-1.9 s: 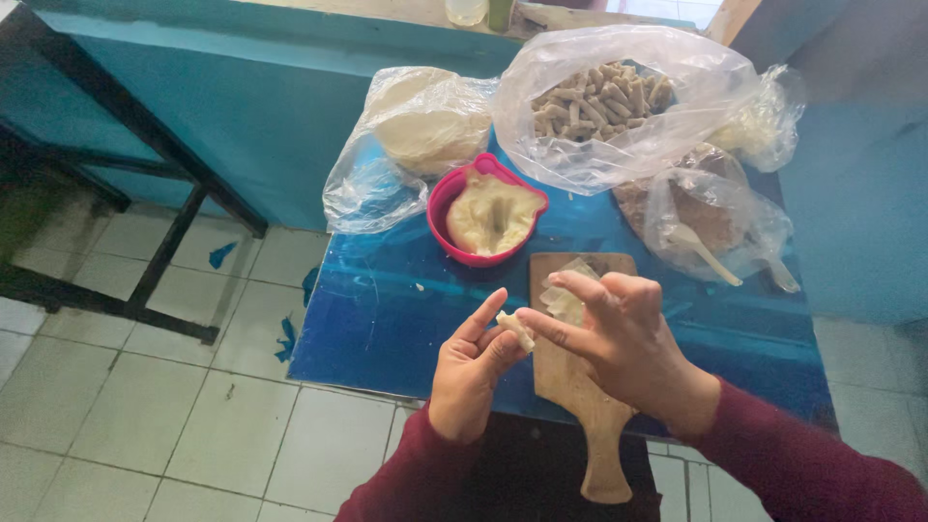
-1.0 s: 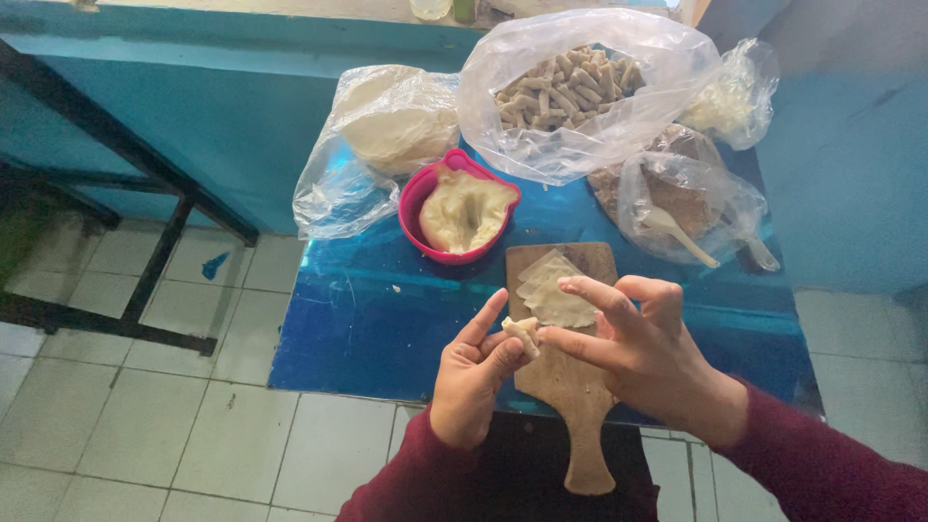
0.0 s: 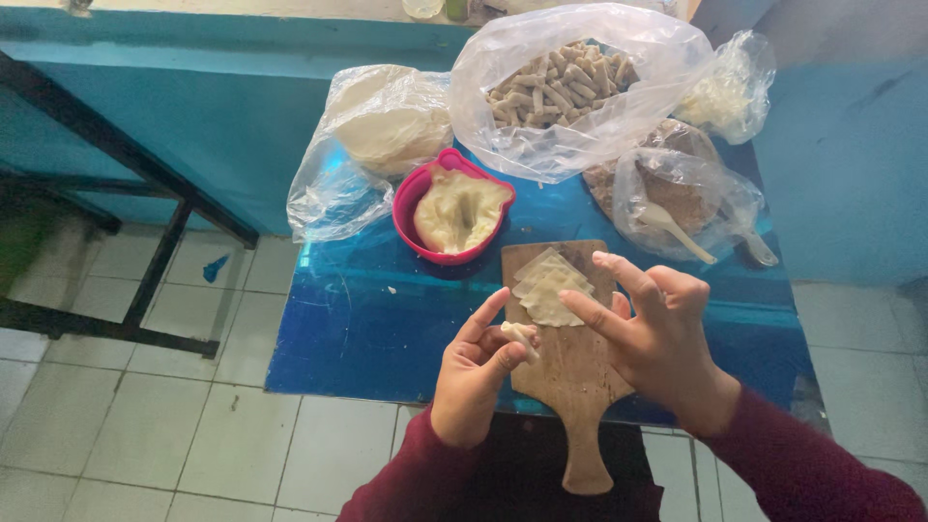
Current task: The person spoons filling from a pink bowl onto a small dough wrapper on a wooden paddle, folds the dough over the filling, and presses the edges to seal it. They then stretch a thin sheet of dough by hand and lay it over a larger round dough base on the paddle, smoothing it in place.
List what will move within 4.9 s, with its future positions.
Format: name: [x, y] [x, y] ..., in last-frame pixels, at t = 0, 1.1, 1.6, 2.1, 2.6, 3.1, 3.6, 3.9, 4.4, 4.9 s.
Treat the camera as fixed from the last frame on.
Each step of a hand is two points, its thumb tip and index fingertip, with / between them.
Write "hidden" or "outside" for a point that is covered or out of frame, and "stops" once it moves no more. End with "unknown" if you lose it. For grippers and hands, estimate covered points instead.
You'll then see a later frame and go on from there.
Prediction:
cream plastic spoon: [676, 232] [676, 232] [676, 232] [676, 232] [676, 232] [673, 235] [668, 211] [671, 214] [691, 224] [664, 216]
small lump of pale dough: [521, 338] [545, 272] hidden hidden hidden hidden hidden hidden hidden hidden
left hand: [521, 348]/[505, 292] [519, 332]/[494, 279] [555, 351]/[544, 302] [549, 349]/[540, 305] [543, 348]/[538, 305] [555, 347]/[561, 312] [556, 342]/[554, 323] [523, 318]/[515, 307] [534, 316]/[515, 305] [533, 313]/[520, 314]
right hand: [622, 307]/[565, 294] [567, 286]/[570, 241] [583, 299]/[556, 273] [593, 313]/[557, 276] [676, 317]/[649, 300] [693, 262]/[701, 241] [671, 206]/[670, 206] [691, 213]/[684, 215] [725, 227]/[714, 229] [680, 211]/[671, 211]

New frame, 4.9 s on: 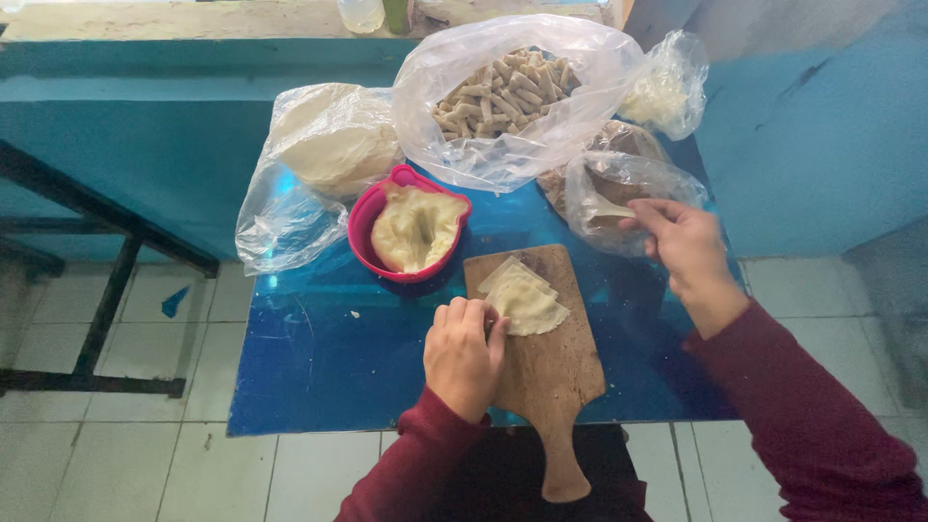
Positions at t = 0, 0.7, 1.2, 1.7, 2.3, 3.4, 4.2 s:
cream plastic spoon: [621, 212] [580, 292] [553, 308] [555, 311] [622, 226] stops
left hand: [505, 319]/[491, 321] [510, 326]/[495, 300] [506, 325]/[492, 289] [507, 321]/[498, 287] [523, 318]/[529, 285] [522, 346]/[532, 327] [529, 350]/[527, 329]
right hand: [636, 205]/[628, 205] [614, 289]/[601, 288] [602, 348]/[578, 319] [611, 344]/[577, 323] [588, 290]/[598, 278] [548, 345]/[550, 320] [549, 334]/[551, 328]

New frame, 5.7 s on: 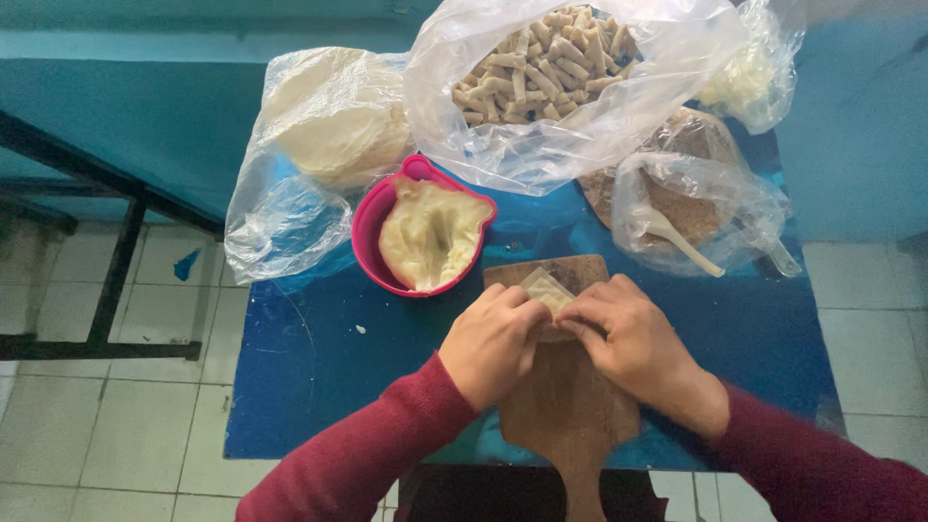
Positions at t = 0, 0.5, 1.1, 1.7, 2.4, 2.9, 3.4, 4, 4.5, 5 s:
cream plastic spoon: [677, 241] [677, 241] [677, 241] [677, 241] [677, 241] [677, 241] [677, 241] [677, 230] [685, 210] [693, 209]
thin dough wrapper: [552, 319] [553, 307] [547, 310] [552, 295] [545, 286] [540, 278] [565, 249] hidden hidden hidden
left hand: [534, 335]/[540, 326] [525, 330]/[541, 314] [523, 324]/[530, 320] [534, 317]/[537, 309] [521, 314]/[530, 303] [517, 303]/[532, 272] [535, 309]/[521, 297] [569, 337]/[560, 323] [523, 296]/[505, 293] [522, 303]/[505, 297]
right hand: [570, 328]/[566, 319] [573, 325]/[560, 310] [564, 320]/[564, 307] [566, 316]/[563, 306] [559, 308]/[554, 299] [569, 305]/[550, 285] [564, 258]/[577, 251] [681, 232]/[699, 222] [698, 215]/[701, 217] [718, 209]/[721, 207]

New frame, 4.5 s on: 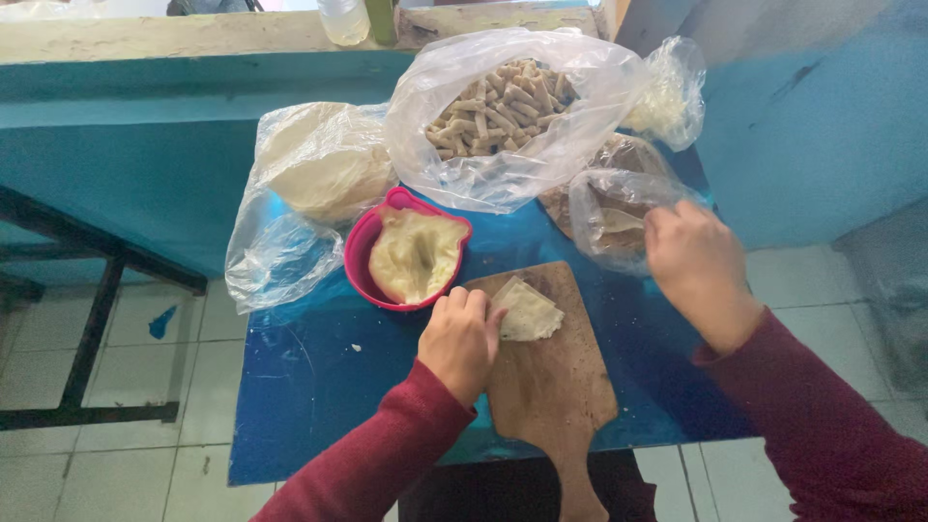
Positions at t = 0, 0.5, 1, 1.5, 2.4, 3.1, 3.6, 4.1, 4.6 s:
cream plastic spoon: [635, 222] [644, 223] [626, 218] [656, 234] [562, 305] [595, 298] [637, 244] stops
left hand: [503, 312]/[486, 311] [502, 320]/[486, 316] [506, 322]/[494, 309] [509, 327]/[501, 310] [507, 333]/[505, 301] [508, 326]/[508, 294] [519, 323]/[517, 289] [527, 330]/[533, 287] [520, 337]/[533, 311]
right hand: [648, 227]/[652, 229] [665, 222]/[668, 221] [636, 221]/[640, 219] [680, 236]/[675, 247] [594, 321]/[590, 309] [636, 298]/[623, 301] [647, 256]/[666, 238] [559, 324]/[567, 316] [556, 320]/[560, 305]

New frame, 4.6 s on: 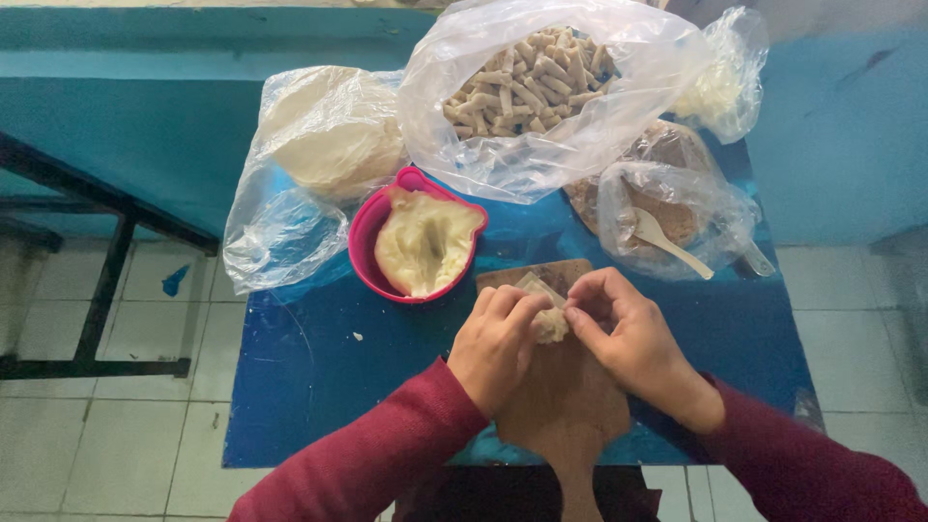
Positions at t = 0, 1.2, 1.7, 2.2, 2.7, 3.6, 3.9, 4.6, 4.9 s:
thin dough wrapper: [550, 319] [541, 304] [537, 298] [535, 293] [534, 292] [540, 293] [539, 291] [534, 291] [531, 290]
left hand: [530, 329]/[546, 304] [533, 324]/[530, 315] [524, 311]/[526, 306] [520, 308]/[524, 303] [514, 305]/[525, 303] [539, 321]/[531, 299] [534, 318]/[530, 300] [526, 317]/[523, 303] [528, 316]/[520, 302]
right hand: [570, 314]/[576, 298] [551, 322]/[556, 315] [560, 318]/[547, 308] [552, 301]/[546, 297] [550, 320]/[545, 303] [555, 305]/[552, 297] [552, 303]/[551, 298] [547, 303]/[546, 295] [545, 304]/[544, 294]

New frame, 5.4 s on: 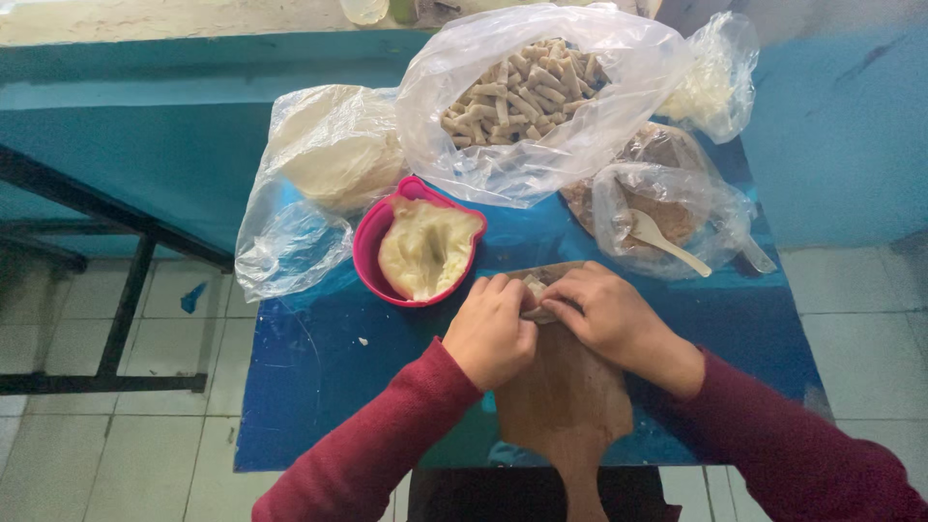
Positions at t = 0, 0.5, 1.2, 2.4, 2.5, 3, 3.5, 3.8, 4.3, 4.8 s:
cream plastic spoon: [667, 245] [667, 245] [667, 245] [667, 245] [667, 245] [667, 245] [657, 238] [668, 237] [649, 222] [629, 301]
thin dough wrapper: [535, 296] [539, 297] [536, 293] [532, 280] [531, 278] [542, 254] hidden hidden hidden hidden
thin dough wrapper: hidden hidden [538, 309] [538, 309] [538, 309] [538, 309] [550, 302] [570, 339] [556, 351] [552, 353]
left hand: [522, 321]/[525, 306] [519, 308]/[526, 305] [519, 298]/[519, 298] [508, 309]/[520, 290] [510, 301]/[524, 285] [520, 312]/[508, 300] [545, 302]/[528, 291] [560, 333]/[563, 306] [519, 356]/[518, 322] [516, 350]/[514, 319]
right hand: [549, 309]/[548, 299] [556, 307]/[552, 295] [553, 305]/[552, 294] [546, 290]/[540, 283] [554, 294]/[539, 281] [539, 259]/[549, 248] [654, 219]/[671, 218] [661, 245]/[673, 225] [657, 218]/[655, 217] [659, 304]/[652, 296]

